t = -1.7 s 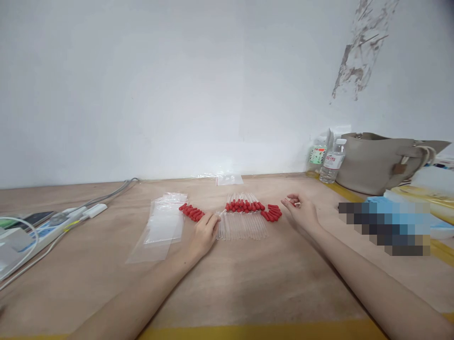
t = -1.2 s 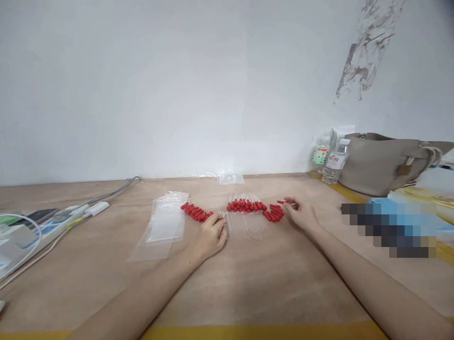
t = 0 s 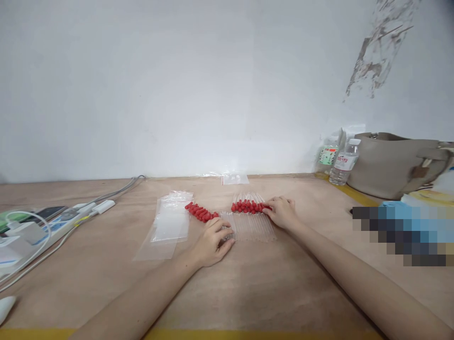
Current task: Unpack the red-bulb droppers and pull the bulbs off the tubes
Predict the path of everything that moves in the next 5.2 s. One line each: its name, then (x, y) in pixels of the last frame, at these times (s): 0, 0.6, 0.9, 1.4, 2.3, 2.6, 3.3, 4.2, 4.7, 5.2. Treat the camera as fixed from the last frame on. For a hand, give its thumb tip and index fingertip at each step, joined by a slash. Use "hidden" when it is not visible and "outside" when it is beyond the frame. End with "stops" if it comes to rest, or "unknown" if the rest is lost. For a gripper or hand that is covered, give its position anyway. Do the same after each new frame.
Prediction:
red rubber bulb: (265, 206) (269, 206) (250, 230) (249, 238) (268, 229) (295, 200) (283, 208) hidden hidden hidden
clear dropper tube: hidden (254, 201) (233, 229) (232, 236) (231, 234) (231, 213) (241, 225) hidden hidden hidden
red rubber bulb: hidden hidden hidden hidden hidden hidden hidden (269, 205) (269, 202) (265, 229)
left hand: (232, 240)/(236, 235) (226, 232)/(235, 219) (232, 233)/(240, 225) (238, 239)/(239, 238) (229, 234)/(230, 235) (220, 224)/(231, 212) (247, 234)/(243, 233) (227, 236)/(228, 236) (227, 236)/(229, 234) (230, 236)/(236, 222)
right hand: (265, 208)/(263, 208) (267, 204)/(263, 201) (257, 230)/(251, 226) (246, 241)/(243, 239) (266, 228)/(260, 226) (290, 202)/(287, 197) (282, 211)/(280, 210) (264, 209)/(266, 204) (268, 201)/(265, 202) (262, 232)/(261, 227)

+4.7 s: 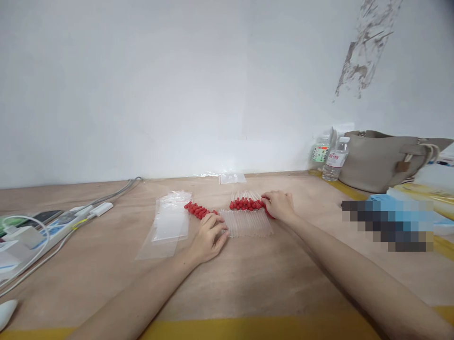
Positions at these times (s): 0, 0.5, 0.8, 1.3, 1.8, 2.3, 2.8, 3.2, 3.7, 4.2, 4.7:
red rubber bulb: (266, 199) (262, 224) (262, 224) (254, 232) (253, 240) (255, 242) (256, 239) (273, 219) (289, 196) (281, 198) (277, 202)
clear dropper tube: hidden (244, 220) (243, 220) (236, 231) (236, 238) (238, 241) (239, 240) (231, 228) (226, 215) (240, 219) hidden
left hand: (227, 232)/(229, 230) (230, 232)/(235, 218) (237, 234)/(243, 221) (239, 234)/(244, 229) (240, 240)/(239, 241) (239, 240)/(234, 245) (238, 238)/(232, 248) (228, 233)/(230, 232) (225, 217)/(231, 215) (248, 231)/(244, 233) (233, 236)/(234, 229)
right hand: (264, 198)/(262, 199) (260, 227)/(259, 222) (262, 228)/(261, 227) (249, 239)/(249, 232) (249, 240)/(249, 239) (253, 240)/(250, 236) (257, 238)/(248, 238) (268, 223)/(264, 218) (280, 197)/(283, 195) (279, 200)/(281, 199) (278, 198)/(277, 200)

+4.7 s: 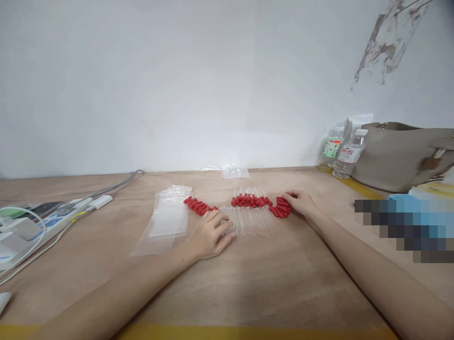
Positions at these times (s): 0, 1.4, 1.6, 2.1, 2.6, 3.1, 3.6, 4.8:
red rubber bulb: hidden (253, 198) (259, 194) (253, 231) (250, 240) (276, 212) (289, 187) (282, 198)
clear dropper tube: hidden hidden (251, 183) (235, 230) (233, 239) (222, 214) (234, 213) hidden
left hand: (233, 235)/(234, 228) (225, 233)/(227, 230) (222, 231)/(227, 224) (233, 231)/(239, 224) (235, 238)/(235, 238) (214, 222)/(222, 216) (233, 219)/(237, 224) (221, 230)/(223, 230)
right hand: (283, 196)/(281, 197) (252, 193)/(257, 200) (256, 191)/(259, 198) (258, 234)/(257, 233) (248, 240)/(247, 240) (275, 213)/(270, 207) (288, 190)/(287, 187) (248, 201)/(246, 198)

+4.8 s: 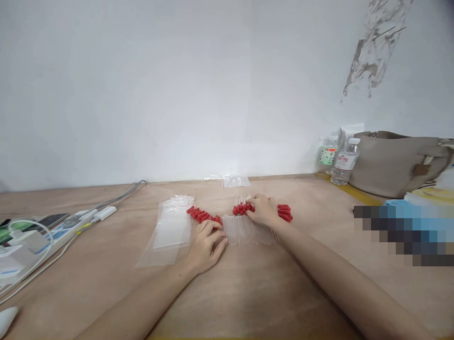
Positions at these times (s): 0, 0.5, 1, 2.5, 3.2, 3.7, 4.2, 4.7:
red rubber bulb: (250, 206) (254, 201) (261, 232) (267, 243) (290, 205) (285, 206) hidden hidden
clear dropper tube: hidden hidden (243, 231) (241, 244) (243, 219) (244, 229) hidden hidden
left hand: (225, 239)/(227, 238) (225, 240)/(227, 236) (237, 242)/(243, 229) (237, 243)/(238, 246) (243, 225)/(247, 229) (255, 246)/(254, 229) (255, 245)/(256, 232) (239, 245)/(244, 235)
right hand: (250, 209)/(248, 206) (258, 203)/(252, 204) (265, 235)/(264, 231) (272, 243)/(261, 240) (287, 207)/(285, 206) (284, 208)/(284, 212) (259, 212)/(260, 211) (260, 206)/(261, 208)

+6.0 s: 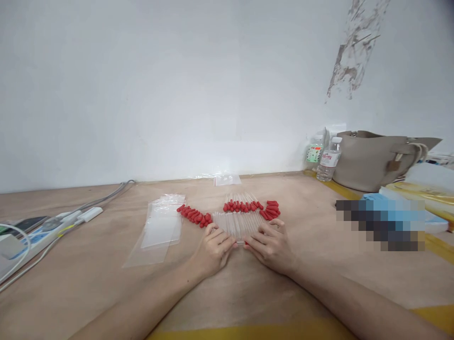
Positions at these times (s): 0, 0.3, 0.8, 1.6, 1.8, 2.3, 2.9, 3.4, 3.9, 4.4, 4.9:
red rubber bulb: (249, 244) (253, 246) (271, 211) (272, 204) hidden hidden hidden hidden hidden hidden hidden
clear dropper tube: (233, 243) (236, 245) (224, 222) (238, 224) hidden hidden hidden hidden hidden hidden hidden
red rubber bulb: hidden hidden hidden hidden (262, 207) (259, 205) (259, 197) (241, 236) (241, 242) (244, 246) (281, 200)
clear dropper tube: hidden hidden hidden hidden hidden hidden (246, 193) (226, 236) (224, 242) (228, 245) (221, 219)
left hand: (235, 243)/(236, 245) (234, 244)/(234, 247) (222, 227)/(227, 224) (250, 236)/(246, 232) (240, 241)/(240, 229) (218, 238)/(222, 234) (217, 238)/(223, 231) (229, 241)/(232, 236) (230, 242)/(228, 243) (229, 244)/(223, 250) (217, 229)/(225, 222)
right hand: (249, 243)/(245, 241) (253, 244)/(246, 242) (269, 211)/(264, 209) (266, 211)/(267, 212) (265, 210)/(267, 212) (262, 202)/(264, 205) (257, 198)/(257, 194) (241, 236)/(236, 235) (239, 242)/(239, 241) (246, 242)/(239, 242) (274, 202)/(274, 198)

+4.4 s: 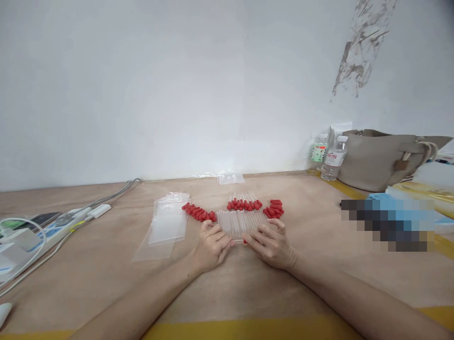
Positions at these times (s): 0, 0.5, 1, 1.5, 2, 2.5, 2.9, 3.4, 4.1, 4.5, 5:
red rubber bulb: (248, 243) (284, 199) (277, 196) (276, 201) hidden hidden hidden hidden hidden hidden hidden
clear dropper tube: (232, 242) (225, 216) (250, 214) hidden hidden hidden hidden hidden hidden hidden hidden
red rubber bulb: hidden hidden hidden (259, 204) (259, 204) (259, 202) (263, 211) (249, 238) (254, 245) (269, 219) (281, 190)
clear dropper tube: hidden hidden hidden hidden hidden hidden (249, 204) (234, 235) (237, 244) (230, 227) (249, 210)
left hand: (234, 241)/(228, 247) (222, 227)/(230, 220) (248, 222)/(253, 223) (242, 233)/(242, 225) (220, 230)/(223, 228) (219, 232)/(223, 231) (221, 233)/(222, 232) (235, 239)/(242, 236) (236, 243)/(236, 246) (221, 232)/(229, 228) (248, 218)/(254, 219)
right hand: (250, 239)/(243, 239) (278, 200)/(278, 197) (278, 197)/(279, 196) (277, 196)/(279, 196) (260, 196)/(264, 198) (261, 201)/(261, 199) (258, 213)/(256, 207) (248, 240)/(245, 239) (257, 245)/(249, 244) (270, 222)/(262, 216) (279, 190)/(279, 190)

